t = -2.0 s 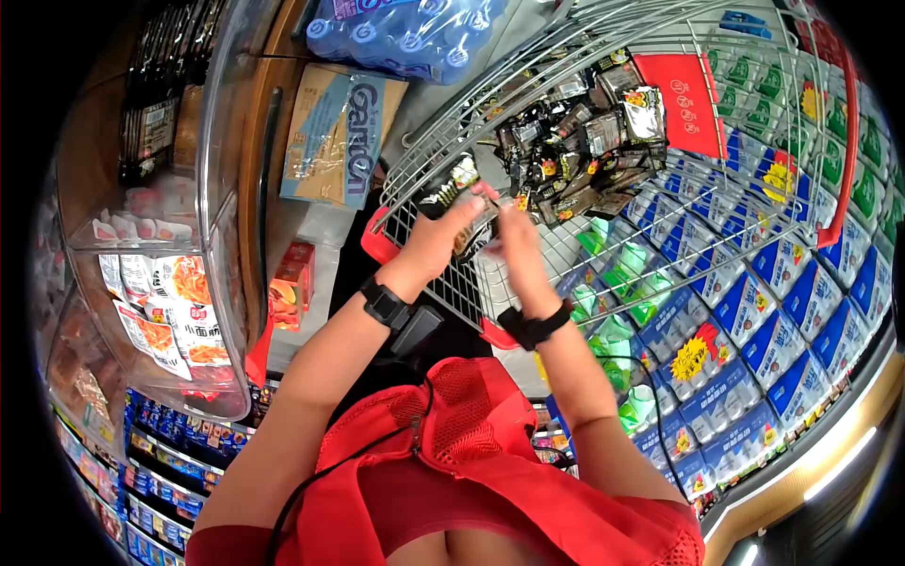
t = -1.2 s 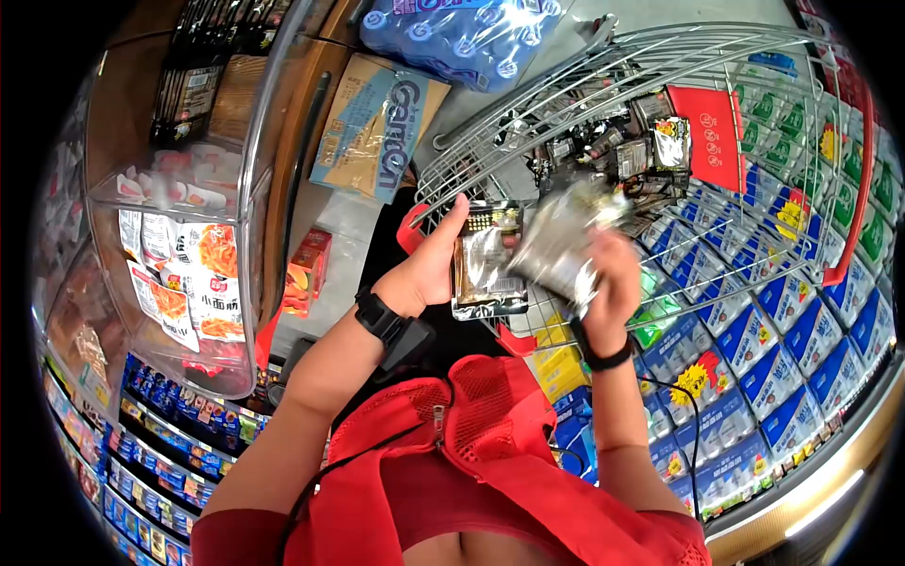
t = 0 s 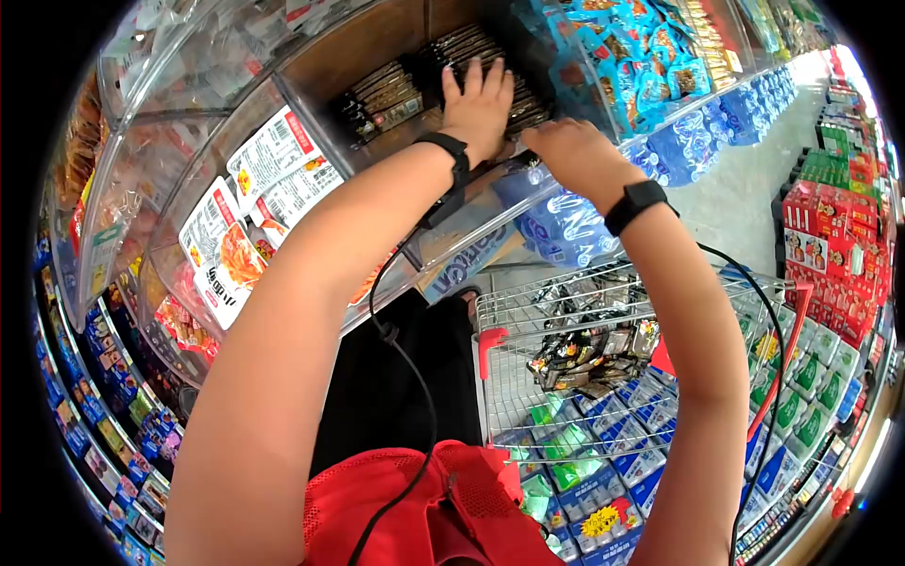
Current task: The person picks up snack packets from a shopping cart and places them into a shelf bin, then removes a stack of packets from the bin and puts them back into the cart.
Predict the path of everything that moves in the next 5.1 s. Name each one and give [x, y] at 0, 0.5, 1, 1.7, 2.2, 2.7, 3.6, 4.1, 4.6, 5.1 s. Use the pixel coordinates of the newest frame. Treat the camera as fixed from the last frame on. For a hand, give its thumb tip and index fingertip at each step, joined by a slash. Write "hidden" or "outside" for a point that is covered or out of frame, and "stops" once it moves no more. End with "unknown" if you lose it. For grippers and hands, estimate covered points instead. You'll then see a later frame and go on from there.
first stack of black snack packets: [525, 153] [515, 131] hidden hidden hidden hidden hidden hidden hidden hidden
second stack of black snack packets: hidden hidden hidden hidden hidden [569, 360] [547, 361] [544, 357] [537, 367] [550, 350]
left hand: [504, 126]/[509, 69] [480, 149]/[475, 141] [504, 173]/[487, 170] [571, 389]/[578, 378] [537, 363]/[540, 362] [578, 346]/[584, 348] [553, 338]/[562, 341] [552, 360]/[558, 326] [544, 363]/[549, 331] [564, 364]/[550, 324]
right hand: [548, 145]/[538, 140] [534, 135]/[533, 132] [670, 186]/[674, 167] [566, 320]/[581, 324] [586, 289]/[582, 299] [601, 337]/[604, 339] [624, 312]/[627, 315] [549, 369]/[544, 367] [630, 288]/[630, 283] [543, 383]/[553, 367]

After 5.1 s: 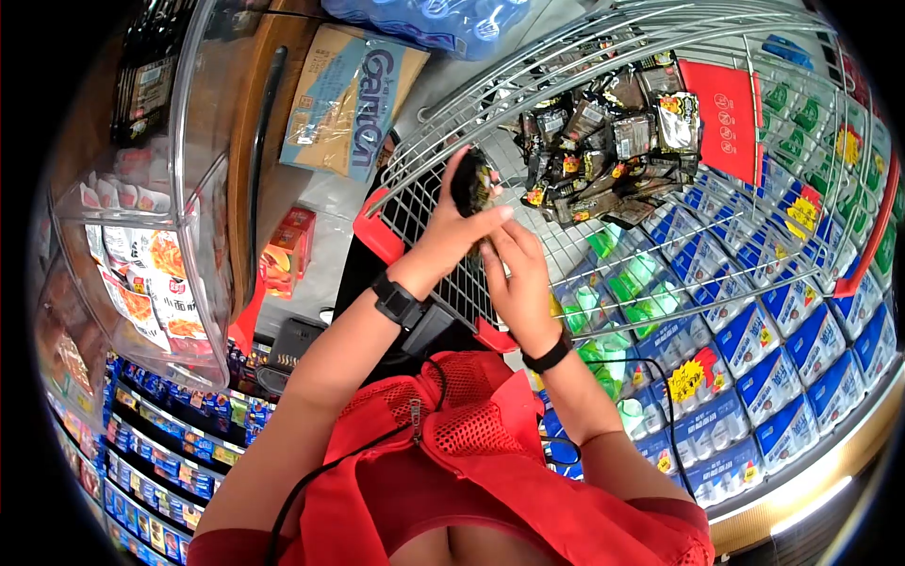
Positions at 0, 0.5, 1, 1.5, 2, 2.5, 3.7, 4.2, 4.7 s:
second stack of black snack packets: [475, 191] [469, 209] [502, 226] [496, 212] [481, 199] [447, 235] [189, 107] [183, 101] [211, 91]
left hand: [504, 207]/[470, 148] [480, 198]/[482, 163] [510, 204]/[522, 192] [486, 204]/[492, 145] [470, 187]/[476, 158] [448, 262]/[397, 156] [143, 161]/[139, 151] [129, 146]/[134, 139] [160, 90]/[162, 70]
right hand: [483, 248]/[490, 218] [572, 56]/[615, 68] [512, 204]/[518, 182] [497, 115]/[507, 78] [597, 123]/[611, 116] [511, 227]/[488, 202] [156, 97]/[150, 87] unknown

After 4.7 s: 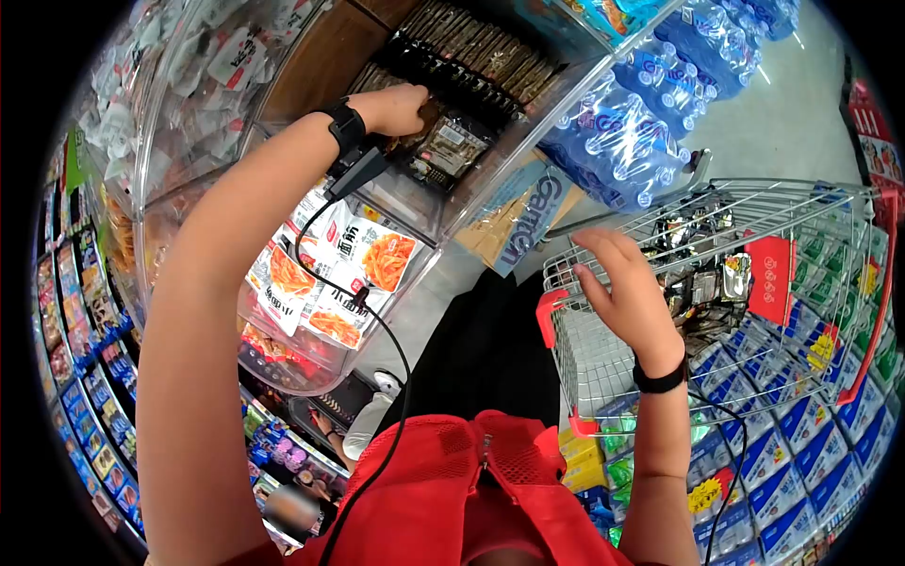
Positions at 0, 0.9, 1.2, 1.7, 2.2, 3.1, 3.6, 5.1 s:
second stack of black snack packets: [450, 150] [450, 150] [452, 147] [436, 137] [441, 131] [412, 112] [406, 99] [428, 127]
left hand: [423, 119]/[419, 100] [411, 122]/[397, 122] [458, 153]/[427, 108] [446, 135]/[427, 109] [423, 120]/[406, 85] [422, 139]/[440, 119] [429, 125]/[431, 120] [640, 371]/[649, 372]
right hand: [584, 265]/[584, 234] [556, 242]/[556, 211] [548, 240]/[547, 209] [588, 260]/[591, 225] [621, 272]/[628, 237] [642, 292]/[652, 256] [674, 326]/[679, 307] [668, 336]/[676, 315]

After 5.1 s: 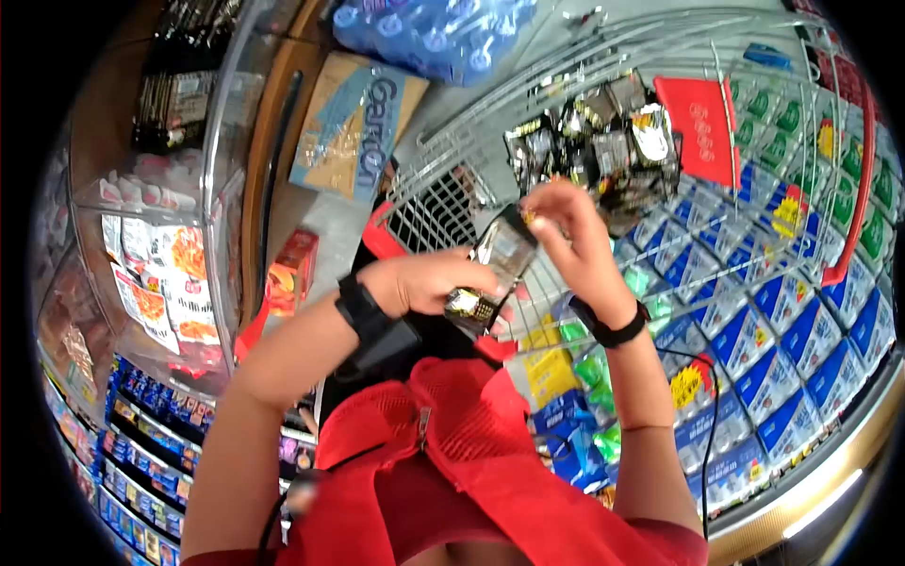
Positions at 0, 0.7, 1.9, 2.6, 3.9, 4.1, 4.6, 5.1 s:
third stack of black snack packets: [492, 266] [430, 269] [425, 278] [462, 263] [452, 253] [452, 259] [476, 262] [251, 315]
left hand: [499, 287]/[524, 282] [417, 210]/[471, 238] [428, 239]/[465, 255] [457, 269]/[496, 262] [442, 262]/[481, 249] [441, 268]/[475, 259] [431, 293]/[460, 280] [267, 354]/[297, 297]
right hand: [529, 228]/[536, 194] [531, 270]/[516, 261] [537, 265]/[525, 225] [584, 138]/[630, 158] [568, 190]/[590, 187] [600, 184]/[596, 182] [433, 330]/[398, 317] [288, 291]/[197, 259]

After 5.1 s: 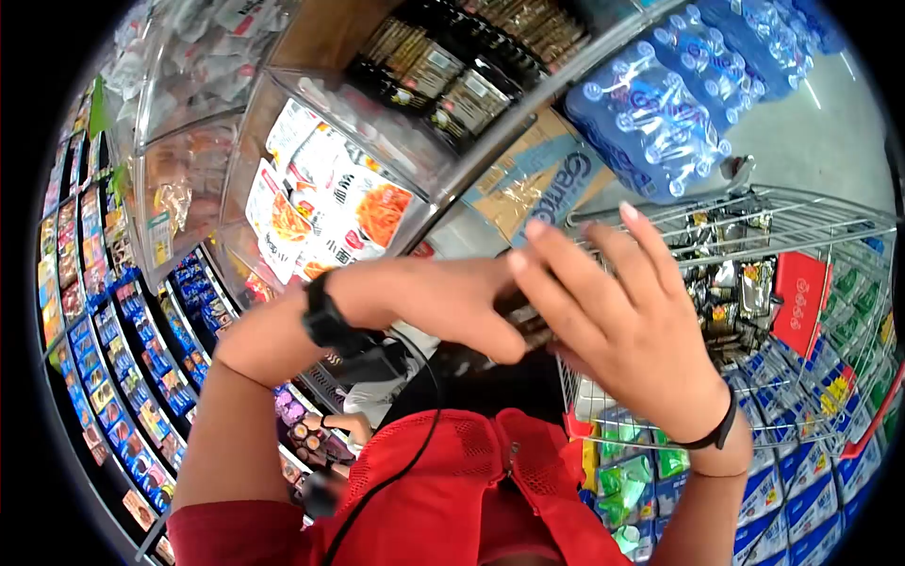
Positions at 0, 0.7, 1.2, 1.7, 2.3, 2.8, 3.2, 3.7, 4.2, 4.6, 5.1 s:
third stack of black snack packets: [518, 320] [442, 113] [451, 125] [439, 105] [446, 111] [421, 91] [410, 98] [421, 99] [399, 88] [412, 92] [417, 100]
left hand: [516, 358]/[540, 322] [425, 6]/[441, 78] [467, 80]/[457, 87] [403, 76]/[397, 92] [437, 85]/[431, 84] [393, 60]/[377, 73] [366, 42]/[362, 53] [385, 50]/[385, 60] [369, 40]/[371, 46] [381, 62]/[380, 51] [373, 62]/[364, 64]
right hand: [568, 319]/[531, 253] [484, 81]/[457, 78] [469, 86]/[457, 91] [476, 83]/[460, 84] [465, 80]/[460, 86] [456, 72]/[441, 74] [437, 73]/[431, 71] [460, 93]/[441, 86] [428, 67]/[404, 60] [449, 66]/[409, 46] [476, 95]/[423, 57]

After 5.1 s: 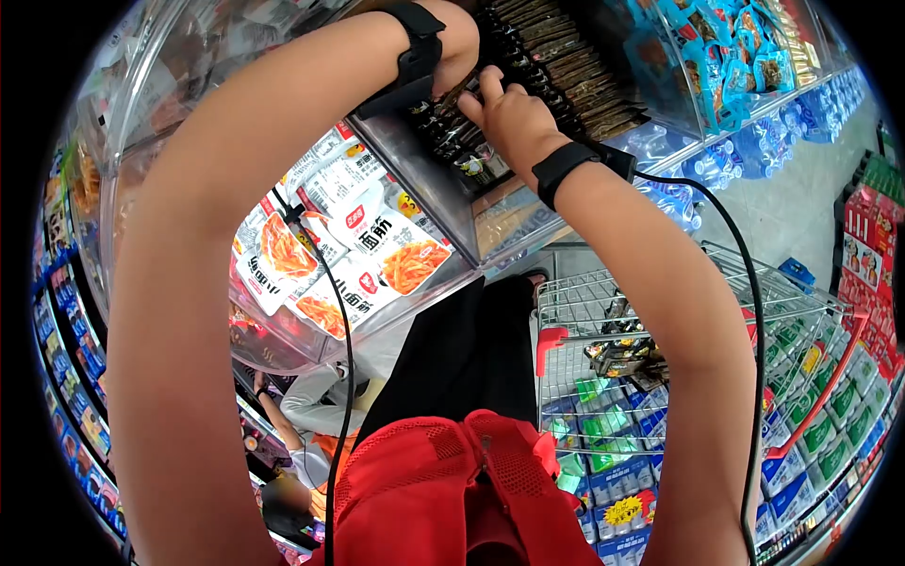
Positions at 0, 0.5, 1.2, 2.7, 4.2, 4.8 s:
third stack of black snack packets: [461, 141] [494, 142] hidden hidden hidden hidden
fourth stack of black snack packets: hidden hidden hidden [622, 332] [590, 346] [586, 323]
left hand: [431, 87]/[416, 83] [444, 81]/[442, 78] [671, 339]/[663, 334] [615, 332]/[619, 314] [593, 347]/[593, 345] [587, 316]/[584, 312]
right hand: [514, 146]/[472, 90] [755, 169]/[766, 137] [632, 354]/[653, 344] [627, 348]/[635, 346] [620, 380]/[615, 380] [593, 354]/[613, 350]

